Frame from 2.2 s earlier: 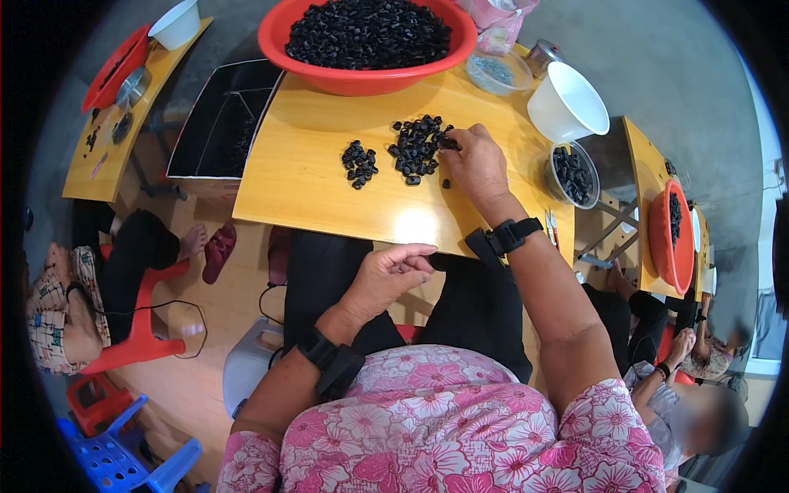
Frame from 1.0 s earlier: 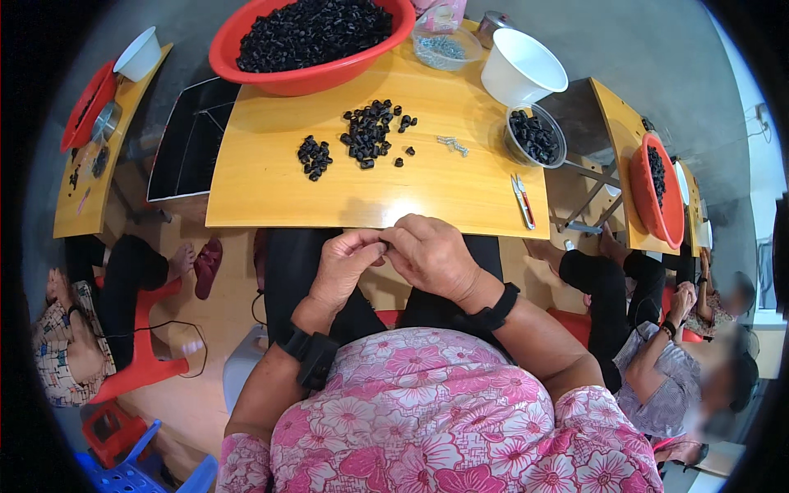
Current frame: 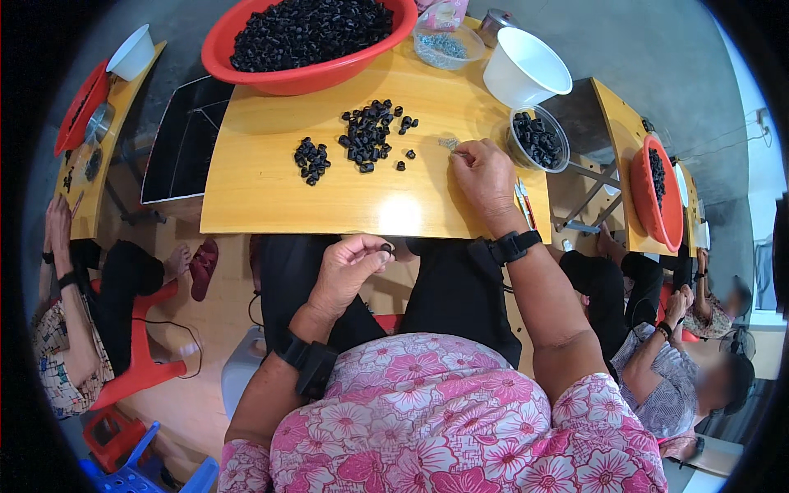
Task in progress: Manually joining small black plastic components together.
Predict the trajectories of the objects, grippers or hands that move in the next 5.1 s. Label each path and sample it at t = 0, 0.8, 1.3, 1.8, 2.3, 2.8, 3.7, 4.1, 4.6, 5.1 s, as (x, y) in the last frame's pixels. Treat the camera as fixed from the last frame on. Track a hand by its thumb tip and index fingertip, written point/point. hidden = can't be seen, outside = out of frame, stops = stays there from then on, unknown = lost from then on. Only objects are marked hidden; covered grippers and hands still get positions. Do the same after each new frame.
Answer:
small black plastic shell: (387, 248) (387, 246) (394, 250) (391, 253) (395, 253) (397, 255) (391, 249) (393, 248) (383, 270) (444, 336)
small black plastic cap: (401, 165) (401, 165) (401, 165) (401, 165) (401, 165) (401, 165) (402, 164) (408, 177) (434, 241) (483, 349)
tiny metal spring: hidden (451, 170) (393, 244) hidden hidden hidden hidden hidden hidden hidden
left hand: (384, 254)/(388, 248) (382, 252)/(388, 247) (390, 258)/(395, 247) (391, 257)/(394, 250) (391, 259)/(395, 249) (392, 259)/(395, 253) (392, 258)/(396, 248) (391, 258)/(396, 249) (382, 278)/(386, 267) (433, 349)/(442, 334)
right hand: (458, 157)/(462, 153) (463, 176)/(461, 176) (409, 248)/(405, 241) (406, 264)/(400, 252) (403, 245)/(398, 243) (401, 248)/(396, 242) (406, 169)/(408, 155) (408, 178)/(407, 174) (436, 241)/(423, 225) (487, 343)/(475, 323)

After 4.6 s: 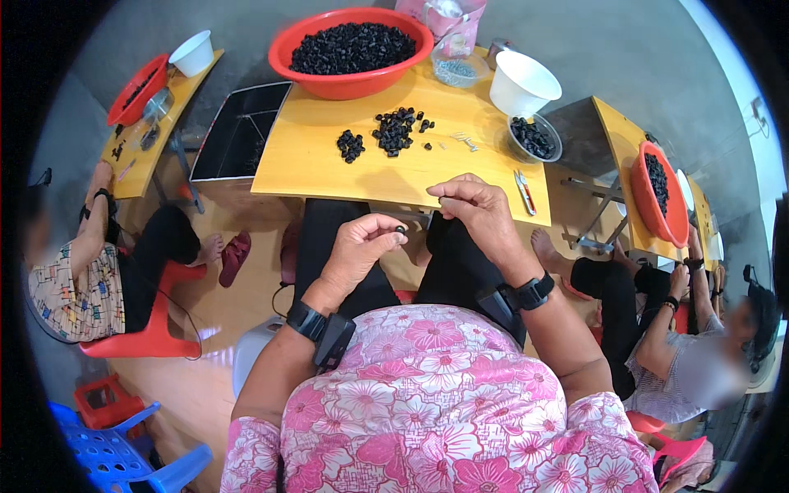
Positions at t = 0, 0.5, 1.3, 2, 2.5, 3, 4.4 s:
small black plastic shell: (401, 230) (443, 245) (446, 259) (443, 262) (443, 253) (440, 245) (436, 240)
small black plastic cap: (441, 200) (469, 231) (459, 262) (450, 265) (450, 254) (446, 250) (439, 241)
left hand: (399, 237)/(403, 229) (434, 258)/(441, 243) (437, 275)/(441, 260) (437, 273)/(439, 260) (437, 262)/(437, 251) (434, 244)/(435, 237) (430, 248)/(438, 238)
right hand: (444, 204)/(434, 191) (475, 235)/(463, 215) (464, 265)/(461, 252) (458, 268)/(458, 257) (464, 260)/(455, 244) (439, 263)/(430, 230) (444, 259)/(438, 230)

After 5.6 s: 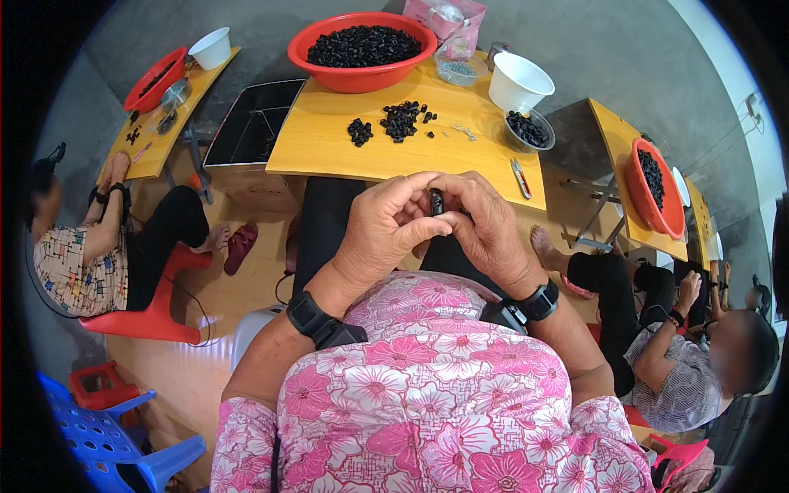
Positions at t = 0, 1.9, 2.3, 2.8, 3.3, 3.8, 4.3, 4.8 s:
small black plastic shell: (429, 116) (429, 116) (429, 116) (430, 120) (429, 118) (403, 184) (419, 196) (405, 221)
left hand: (451, 229)/(441, 177) (399, 236)/(405, 216) (402, 229)/(410, 213) (402, 227)/(411, 210) (402, 225)/(409, 211) (393, 196)/(396, 165) (415, 210)/(416, 201) (402, 234)/(403, 227)
right hand: (444, 218)/(437, 185) (527, 125)/(526, 114) (442, 128)/(439, 118) (439, 129)/(435, 120) (438, 131)/(436, 120) (418, 190)/(405, 183) (432, 197)/(424, 211) (465, 151)/(463, 146)

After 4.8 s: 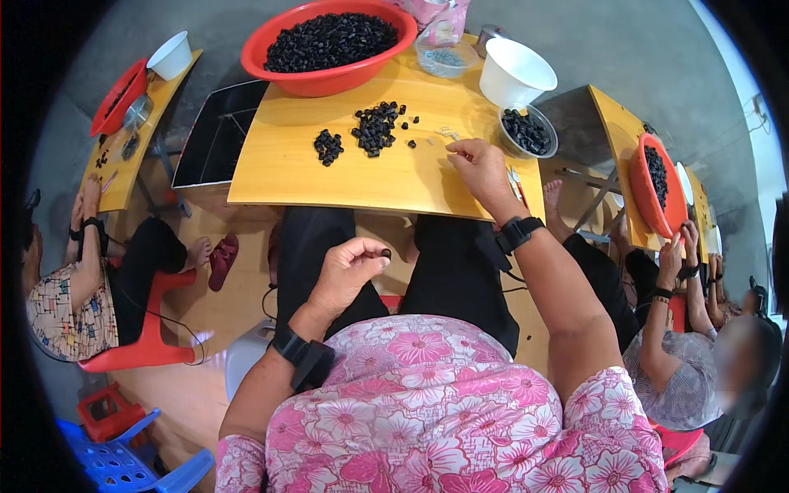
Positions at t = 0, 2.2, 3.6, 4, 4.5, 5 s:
small black plastic shell: (386, 253) (403, 265) (395, 262) (403, 268) (382, 252) (374, 255)
left hand: (384, 263)/(385, 255) (401, 271)/(402, 261) (394, 263)/(397, 258) (398, 265)/(404, 262) (381, 255)/(386, 250) (372, 259)/(378, 254)
right hand: (454, 157)/(451, 151) (420, 269)/(419, 258) (415, 265)/(400, 248) (411, 272)/(393, 254) (419, 214)/(411, 193) (439, 192)/(429, 178)

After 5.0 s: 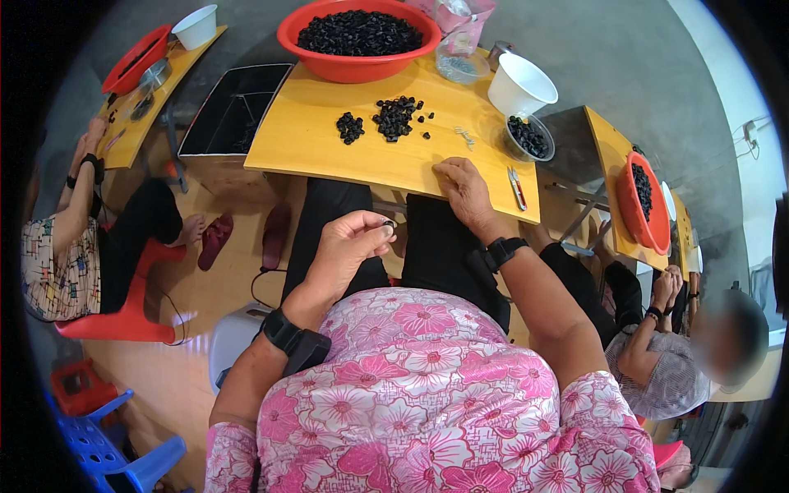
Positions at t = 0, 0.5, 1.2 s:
small black plastic shell: (390, 226) (397, 226) (407, 230)
left hand: (387, 230)/(391, 227) (394, 232)/(399, 225) (403, 242)/(408, 237)
right hand: (446, 183)/(438, 169) (447, 189)/(442, 175) (418, 228)/(404, 216)

